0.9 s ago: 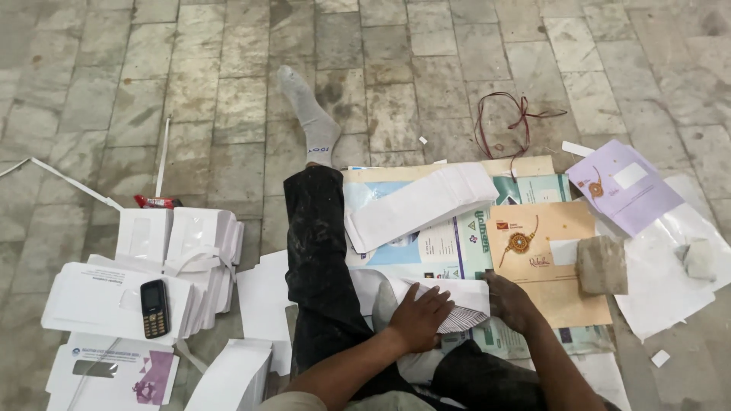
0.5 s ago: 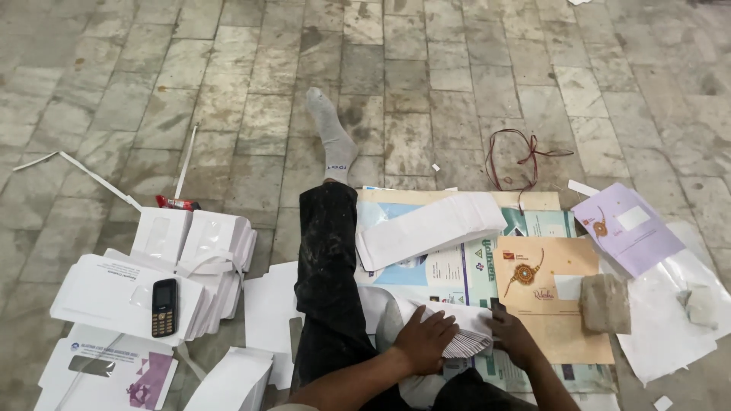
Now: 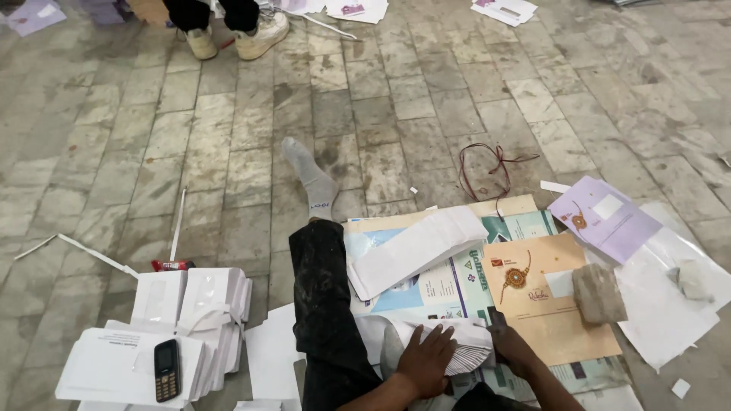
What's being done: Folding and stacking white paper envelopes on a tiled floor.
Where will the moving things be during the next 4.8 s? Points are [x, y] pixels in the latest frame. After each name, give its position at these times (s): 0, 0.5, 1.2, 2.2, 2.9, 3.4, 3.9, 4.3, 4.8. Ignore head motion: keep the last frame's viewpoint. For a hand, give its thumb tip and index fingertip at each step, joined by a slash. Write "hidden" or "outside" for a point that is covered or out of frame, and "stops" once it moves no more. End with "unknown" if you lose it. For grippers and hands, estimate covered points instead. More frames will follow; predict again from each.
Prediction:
fanned stack of white envelopes: [443, 340] [439, 343] [440, 337] [438, 339] [436, 333] [436, 337] [431, 334] [431, 336] [428, 331]
right hand: [487, 331]/[483, 329] [483, 329]/[483, 329] [481, 331]/[480, 324] [480, 335]/[475, 322] [477, 336]/[474, 316] [474, 323]/[472, 322] [473, 324]/[469, 321] [468, 323]/[467, 323] [465, 332]/[465, 318]

